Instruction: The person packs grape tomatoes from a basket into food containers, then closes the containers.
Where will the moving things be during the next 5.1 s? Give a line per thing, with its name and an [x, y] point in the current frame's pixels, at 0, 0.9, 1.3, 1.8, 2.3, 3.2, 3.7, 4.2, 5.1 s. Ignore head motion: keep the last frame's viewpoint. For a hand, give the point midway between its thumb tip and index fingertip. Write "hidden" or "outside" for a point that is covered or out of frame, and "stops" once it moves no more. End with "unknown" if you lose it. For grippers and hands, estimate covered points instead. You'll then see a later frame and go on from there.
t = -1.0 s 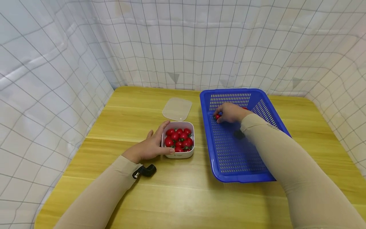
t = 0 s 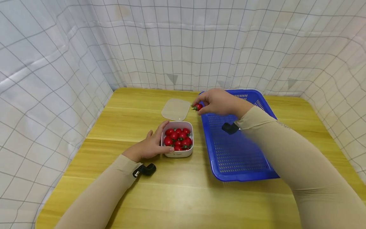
red grape tomato: [198, 107] [172, 122] [172, 124] [174, 128] stops
red grape tomato: [241, 111] [241, 111] [241, 111] [241, 111] [241, 111] [241, 111] [236, 110] [231, 110] [219, 109]
right hand: [189, 111] [163, 127] [164, 128] [165, 127] [204, 104] [237, 116] [236, 118] [223, 115] [211, 114]

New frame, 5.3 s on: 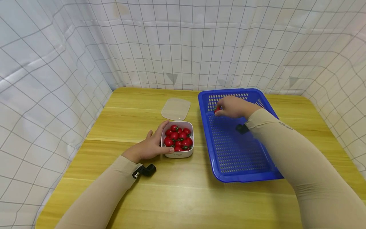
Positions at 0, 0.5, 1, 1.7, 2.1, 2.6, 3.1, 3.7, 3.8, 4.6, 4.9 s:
red grape tomato: [218, 109] [217, 110] [217, 111] [216, 111] [216, 113] [216, 113] [216, 111] [213, 109] [212, 109] [195, 110] [191, 112]
right hand: [210, 114] [210, 114] [209, 115] [209, 116] [209, 118] [209, 117] [208, 116] [205, 113] [204, 112] [187, 113] [183, 116]

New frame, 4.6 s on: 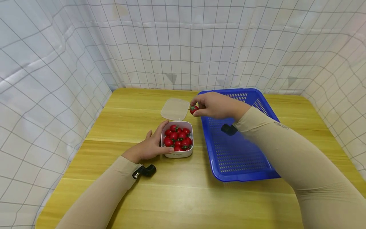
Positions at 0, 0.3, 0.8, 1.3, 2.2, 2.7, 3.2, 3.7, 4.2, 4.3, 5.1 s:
red grape tomato: [194, 110] [190, 112] [185, 116] [183, 118] [183, 121] [184, 123] [184, 126] [183, 126] [181, 125] [181, 125] [176, 139]
right hand: [186, 113] [182, 116] [178, 119] [176, 122] [177, 124] [177, 126] [177, 129] [177, 128] [174, 129] [174, 129] [170, 126]

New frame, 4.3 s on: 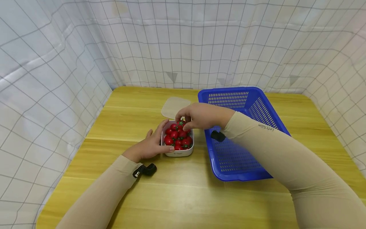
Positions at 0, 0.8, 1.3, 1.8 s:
red grape tomato: [182, 125] [177, 139] stops
right hand: [175, 128] [170, 125] [186, 102] [206, 90]

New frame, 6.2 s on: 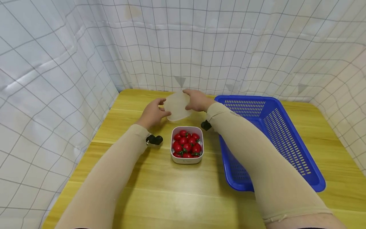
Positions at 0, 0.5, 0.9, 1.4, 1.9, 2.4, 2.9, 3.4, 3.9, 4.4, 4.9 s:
translucent square plastic lid: [178, 106] [177, 98] [178, 96] [183, 113] [185, 134] [186, 140] [187, 142] [187, 142] [187, 141] stops
left hand: [163, 106] [161, 95] [160, 92] [165, 108] [165, 135] [169, 148] [169, 152] [169, 153] [172, 150] [177, 139] [179, 138]
right hand: [178, 100] [179, 92] [181, 89] [186, 104] [189, 143] [191, 151] [192, 149] [191, 149] [191, 149] [190, 141] [189, 140]

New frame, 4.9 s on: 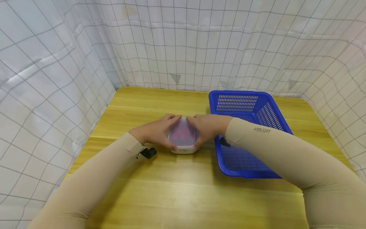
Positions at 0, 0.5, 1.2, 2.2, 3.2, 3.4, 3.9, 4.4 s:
right hand: [184, 133] [190, 136] [192, 138] [186, 135] [185, 136] stops

